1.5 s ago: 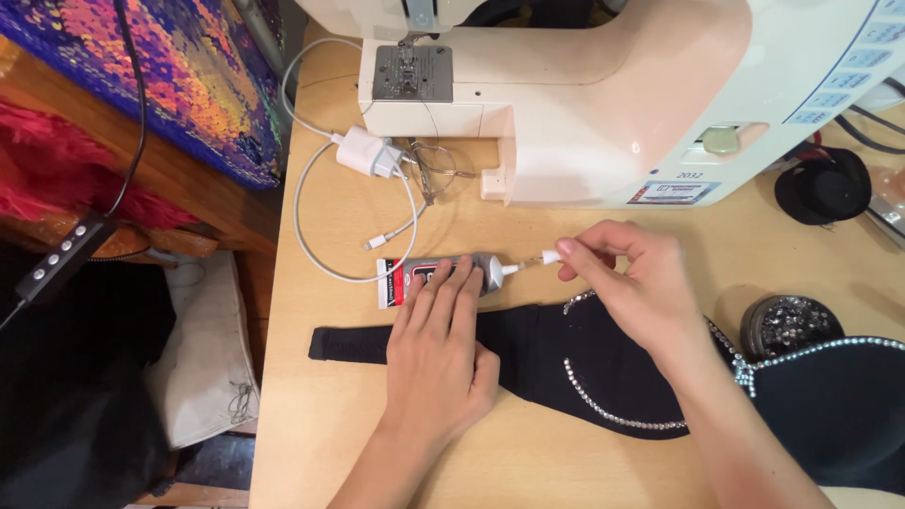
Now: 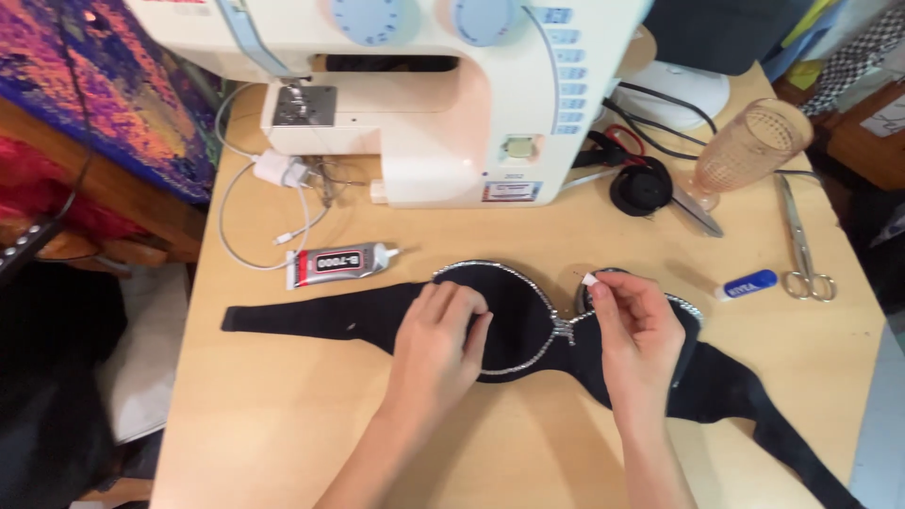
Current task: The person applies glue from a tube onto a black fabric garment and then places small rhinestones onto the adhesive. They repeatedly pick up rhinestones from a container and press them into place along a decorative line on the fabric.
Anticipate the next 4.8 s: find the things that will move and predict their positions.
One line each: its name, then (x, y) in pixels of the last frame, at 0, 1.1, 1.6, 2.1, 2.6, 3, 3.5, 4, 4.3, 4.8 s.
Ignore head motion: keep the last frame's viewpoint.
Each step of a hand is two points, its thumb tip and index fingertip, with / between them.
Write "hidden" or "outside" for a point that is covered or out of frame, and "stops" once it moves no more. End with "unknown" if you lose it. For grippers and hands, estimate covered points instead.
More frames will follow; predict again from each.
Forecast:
black bra with rhinestone trim: (564, 336) (560, 336) (561, 357) (561, 382) stops
white glue cap with pin: (590, 280) (638, 272) (622, 278) (602, 279) (597, 284) (596, 284) (590, 285) (567, 293) (568, 288) (592, 274)
round container of rhinestones: (601, 287) (601, 287) (601, 287) (601, 287) (601, 287) (601, 287) (601, 287) (575, 279) (584, 265) (583, 264)
left hand: (486, 315)/(479, 317) (537, 272)/(535, 266) (545, 245)/(522, 274) (516, 285)/(521, 296) (511, 262)/(505, 282) (490, 274)/(506, 277) (498, 279)/(501, 271) (491, 290)/(508, 277) (503, 291)/(506, 278) (556, 325)/(544, 302)
right hand: (596, 286)/(598, 275) (649, 279)/(650, 274) (632, 282)/(633, 280) (611, 291)/(613, 285) (606, 294)/(609, 284) (604, 295)/(606, 284) (596, 294)/(600, 287) (576, 300)/(573, 293) (579, 296)/(575, 287) (602, 286)/(600, 277)

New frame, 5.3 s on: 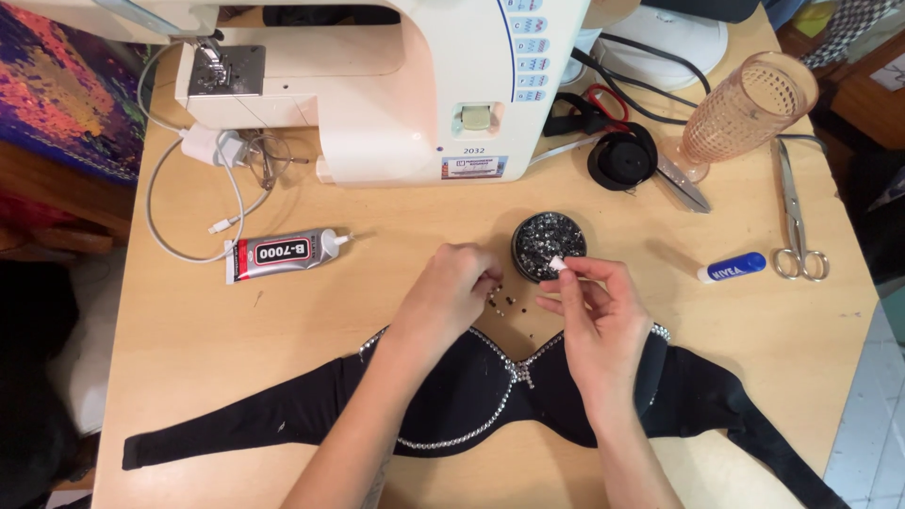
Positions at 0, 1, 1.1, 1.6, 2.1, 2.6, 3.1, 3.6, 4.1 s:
black bra with rhinestone trim: (520, 378) (520, 378) (520, 378) (520, 378) (520, 378) (520, 378) (521, 381) (502, 351) (493, 346)
white glue cap with pin: (557, 263) (503, 280) (499, 279) (490, 284) (491, 284) (467, 294) (402, 300) (385, 305) (350, 315)
small rhinestone: hidden hidden hidden hidden (481, 284) (453, 290) (389, 294) (370, 301) (332, 312)
left hand: (487, 281)/(498, 284) (433, 279)/(444, 272) (422, 275)/(429, 266) (375, 287)/(373, 279) (374, 292)/(374, 286) (335, 357)/(362, 331) (360, 377)/(376, 320) (339, 296)/(337, 271) (310, 324)/(323, 305)
right hand: (567, 275)/(568, 265) (511, 290)/(513, 277) (510, 288)/(511, 280) (503, 292)/(499, 286) (506, 292)/(500, 287) (480, 301)/(476, 292) (415, 308)/(410, 301) (391, 317)/(398, 304) (360, 326)/(363, 315)

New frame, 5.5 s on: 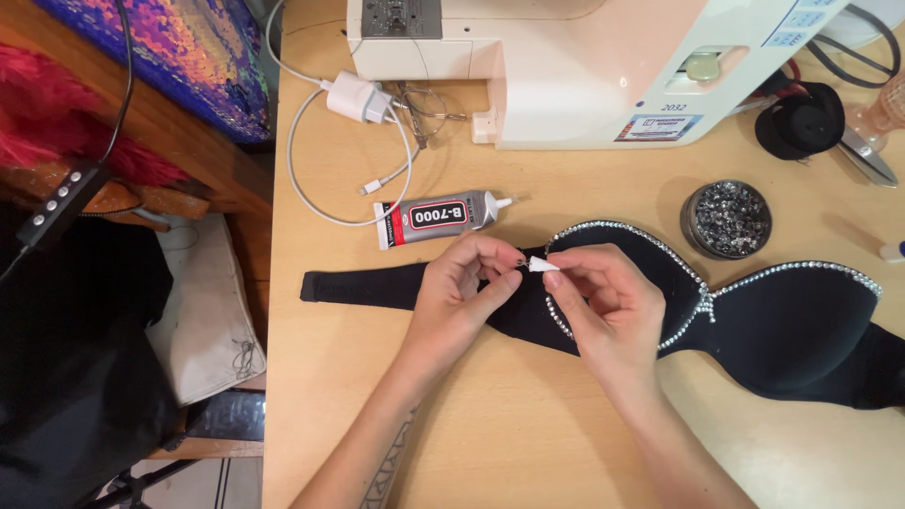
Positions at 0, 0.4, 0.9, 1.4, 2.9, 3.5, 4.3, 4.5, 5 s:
white glue cap with pin: (540, 264) (540, 266) (543, 267) (546, 266) (549, 265) (549, 253) (572, 288) stops
small rhinestone: (520, 262) (522, 264) (525, 264) (526, 262) (532, 260) (545, 275) (562, 296) (557, 291) (555, 291)
left hand: (524, 276)/(522, 256) (528, 278)/(524, 257) (527, 279)/(524, 260) (525, 274)/(522, 253) (511, 275)/(513, 256) (519, 318)/(520, 276) (524, 265)/(532, 282) (516, 249)/(531, 278) (514, 297)/(525, 278)
right hand: (550, 275)/(552, 261) (551, 275)/(553, 262) (557, 272)/(553, 265) (563, 270)/(555, 266) (567, 271)/(562, 262) (567, 256)/(561, 248) (585, 283)/(583, 283) (575, 279)/(579, 280) (571, 282)/(574, 284)

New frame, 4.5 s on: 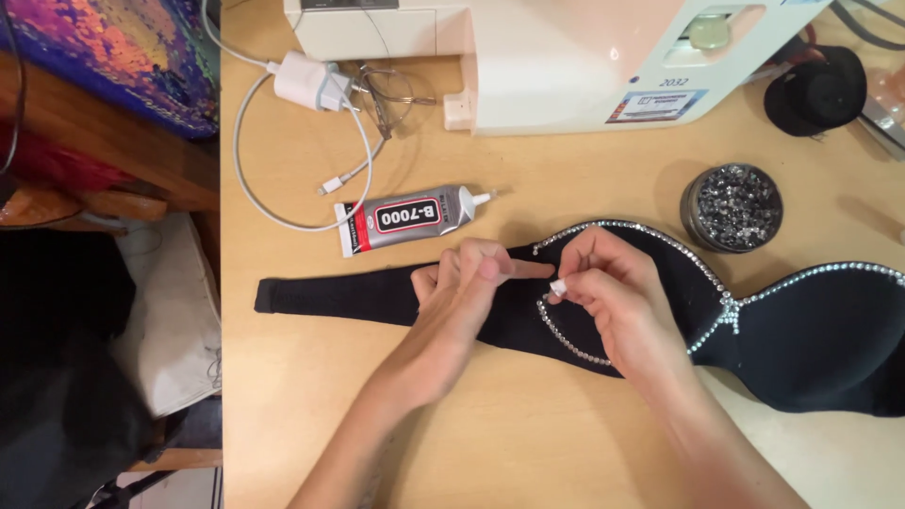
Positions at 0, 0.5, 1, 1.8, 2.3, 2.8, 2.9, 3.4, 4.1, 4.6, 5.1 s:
white glue cap with pin: (559, 287) (556, 288) (556, 290) (552, 293) (553, 295) (551, 295) (553, 297) (574, 286) (581, 282) stops
left hand: (492, 258)/(513, 286) (496, 306)/(508, 285) (517, 290)/(515, 273) (531, 296)/(521, 271) (538, 302)/(516, 271) (537, 303)/(515, 265) (535, 305)/(515, 266) (536, 305)/(514, 270) (540, 303)/(517, 272) (543, 303)/(518, 272) (530, 289)/(513, 270)
right hand: (565, 280)/(569, 282) (561, 284)/(564, 286) (560, 290)/(562, 285) (555, 296)/(557, 290) (555, 298)/(559, 293) (556, 299)/(561, 299) (558, 300)/(563, 300) (583, 283)/(587, 283) (588, 275)/(591, 272) stops

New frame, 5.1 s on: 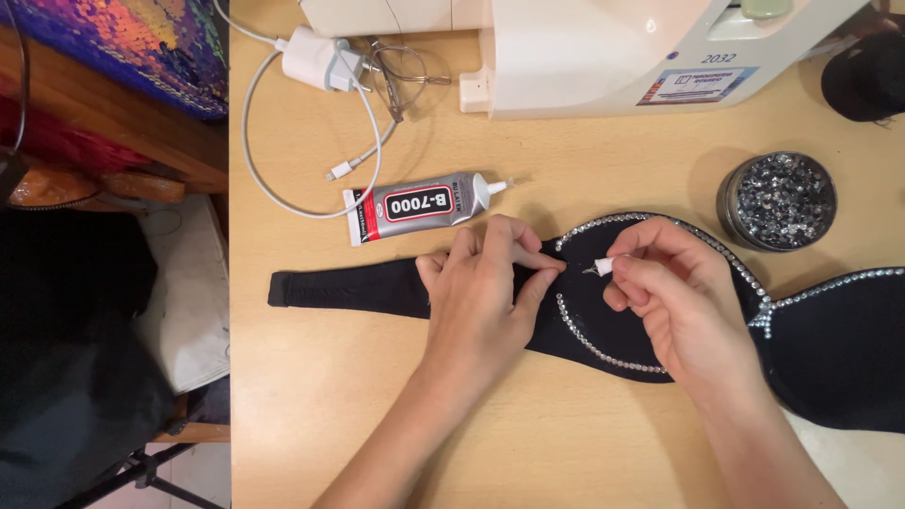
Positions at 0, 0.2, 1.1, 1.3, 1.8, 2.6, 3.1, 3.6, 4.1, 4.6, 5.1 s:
left hand: (548, 276)/(530, 256) (554, 277)/(527, 249) (541, 273)/(543, 258) (545, 277)/(546, 260) (543, 287)/(548, 254) (550, 280)/(538, 256) (541, 290)/(546, 264) (538, 308)/(553, 269) (543, 311)/(551, 279) (556, 309)/(547, 266) (555, 337)/(544, 264)

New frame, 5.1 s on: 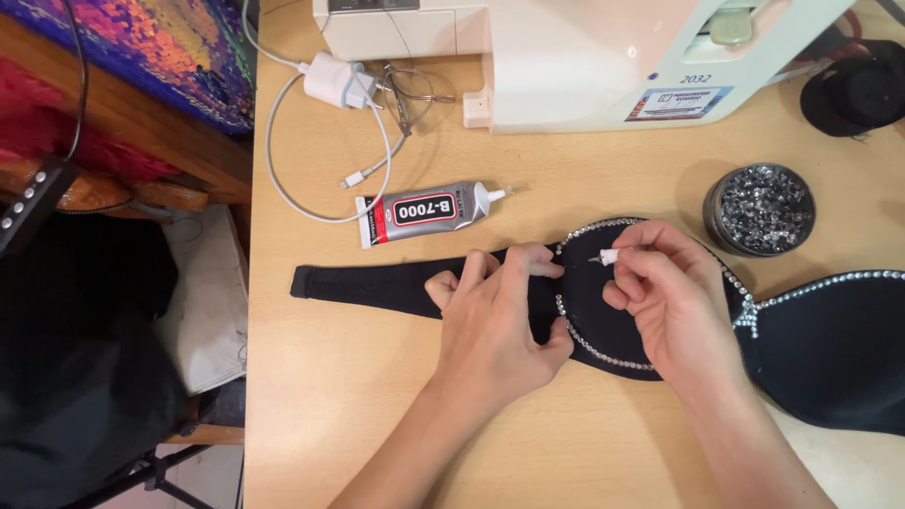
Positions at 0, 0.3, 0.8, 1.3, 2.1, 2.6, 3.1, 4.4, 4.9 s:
white glue cap with pin: (609, 256) (610, 256) (611, 257) (611, 256) (613, 250) (556, 195) (530, 186) (522, 189) (522, 190)
left hand: (557, 328)/(547, 259) (559, 326)/(543, 259) (564, 321)/(546, 258) (567, 319)/(547, 257) (469, 237)/(488, 235) (477, 244)/(461, 190) (480, 255)/(464, 188) (480, 271)/(463, 192) (485, 279)/(463, 195)
right hand: (623, 254)/(622, 251) (622, 254)/(622, 251) (625, 255)/(624, 249) (624, 255)/(623, 252) (627, 249)/(620, 244) (561, 201)/(570, 194) (540, 195)/(537, 182) stops

